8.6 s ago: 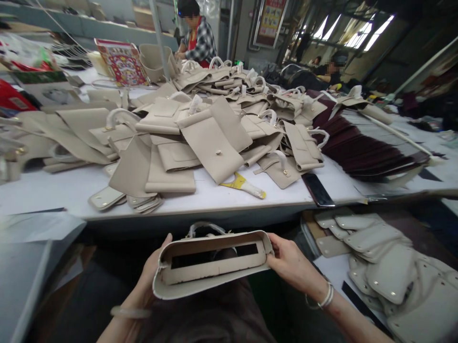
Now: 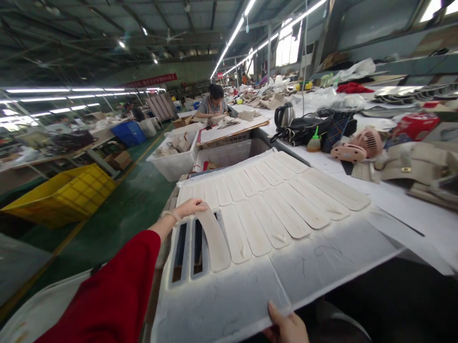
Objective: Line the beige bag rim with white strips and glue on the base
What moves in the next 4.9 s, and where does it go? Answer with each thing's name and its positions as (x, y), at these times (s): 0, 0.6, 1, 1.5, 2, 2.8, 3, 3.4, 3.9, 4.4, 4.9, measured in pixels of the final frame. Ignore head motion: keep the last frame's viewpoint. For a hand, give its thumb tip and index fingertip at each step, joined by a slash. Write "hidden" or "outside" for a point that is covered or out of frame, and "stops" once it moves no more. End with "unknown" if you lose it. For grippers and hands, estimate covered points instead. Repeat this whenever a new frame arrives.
white rounded base panel: (214, 238) (209, 235) (273, 276) hidden hidden hidden hidden hidden hidden hidden hidden
left hand: (209, 207)/(207, 209) (211, 231)/(208, 230) unknown
right hand: (267, 301)/(268, 304) (264, 300)/(266, 303) (261, 314)/(263, 316) unknown

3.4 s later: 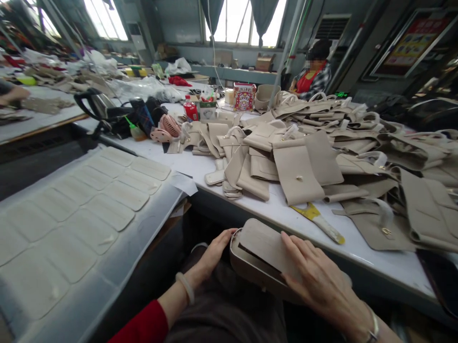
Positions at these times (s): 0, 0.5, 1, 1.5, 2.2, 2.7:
beige handbag body: (263, 273) (266, 275) (265, 271) (271, 272) (277, 275) (276, 268)
white rounded base panel: (283, 255) (276, 263) (276, 259) (280, 262) (284, 265) (283, 261)
right hand: (291, 270)/(282, 234) (282, 272)/(269, 240) (264, 254)/(256, 231) (248, 248)/(236, 239) (249, 252)/(238, 238) (249, 252)/(243, 233)

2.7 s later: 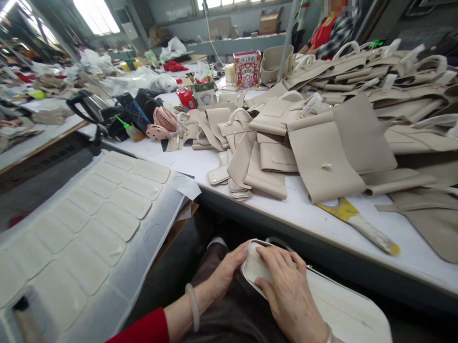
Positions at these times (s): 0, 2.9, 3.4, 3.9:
beige handbag body: (304, 303) (332, 315) (313, 307) (303, 298)
white rounded base panel: (315, 295) (328, 309) (312, 296) (305, 289)
left hand: (249, 249)/(261, 242) outside outside (394, 331)/(393, 330)

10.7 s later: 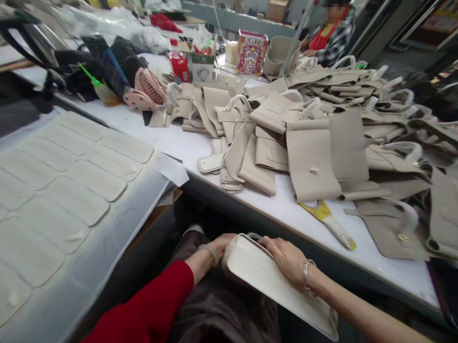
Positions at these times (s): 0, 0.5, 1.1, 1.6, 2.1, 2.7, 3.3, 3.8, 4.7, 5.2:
beige handbag body: (272, 291) (274, 286) (277, 288) (285, 283) (284, 280) (279, 288) (275, 284) (279, 287) (298, 303) (296, 312)
white rounded base panel: (276, 284) (278, 282) (280, 284) (285, 287) (284, 285) (294, 294) (277, 280) (280, 284) (300, 299) (300, 304)
right hand: (264, 237)/(258, 251) (250, 235)/(238, 230) (248, 242)/(237, 230) (308, 279)/(291, 261) (297, 271)/(280, 254) (346, 310)/(318, 311) (304, 290)/(291, 272) (286, 309)/(280, 293) unknown

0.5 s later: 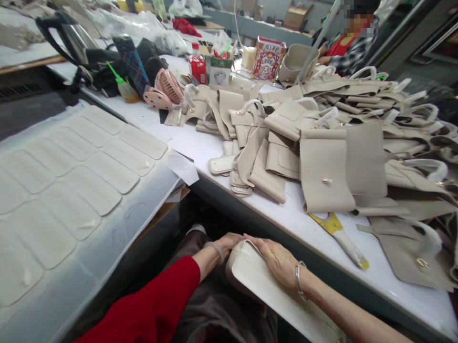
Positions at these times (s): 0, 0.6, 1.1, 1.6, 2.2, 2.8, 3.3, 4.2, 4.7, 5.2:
beige handbag body: (279, 297) (282, 300) (291, 296) (291, 292) (284, 300) (280, 295) (284, 299) (305, 319) (303, 328) (292, 309)
white rounded base panel: (283, 293) (285, 296) (291, 300) (290, 298) (302, 309) (282, 291) (286, 296) (307, 315) (308, 320) (296, 303)
left hand: (250, 232)/(253, 238) (254, 240)/(250, 246) (271, 258)/(265, 256) (277, 263)/(267, 261) (322, 338)/(316, 329) outside (331, 342)/outside (328, 342)/outside outside (312, 333)/(310, 340)
right hand: (258, 241)/(245, 235) (256, 248)/(244, 235) (316, 295)/(298, 273) (306, 284)/(287, 264) (355, 333)/(324, 330) (309, 305)/(296, 285) (290, 324)/(284, 306) unknown

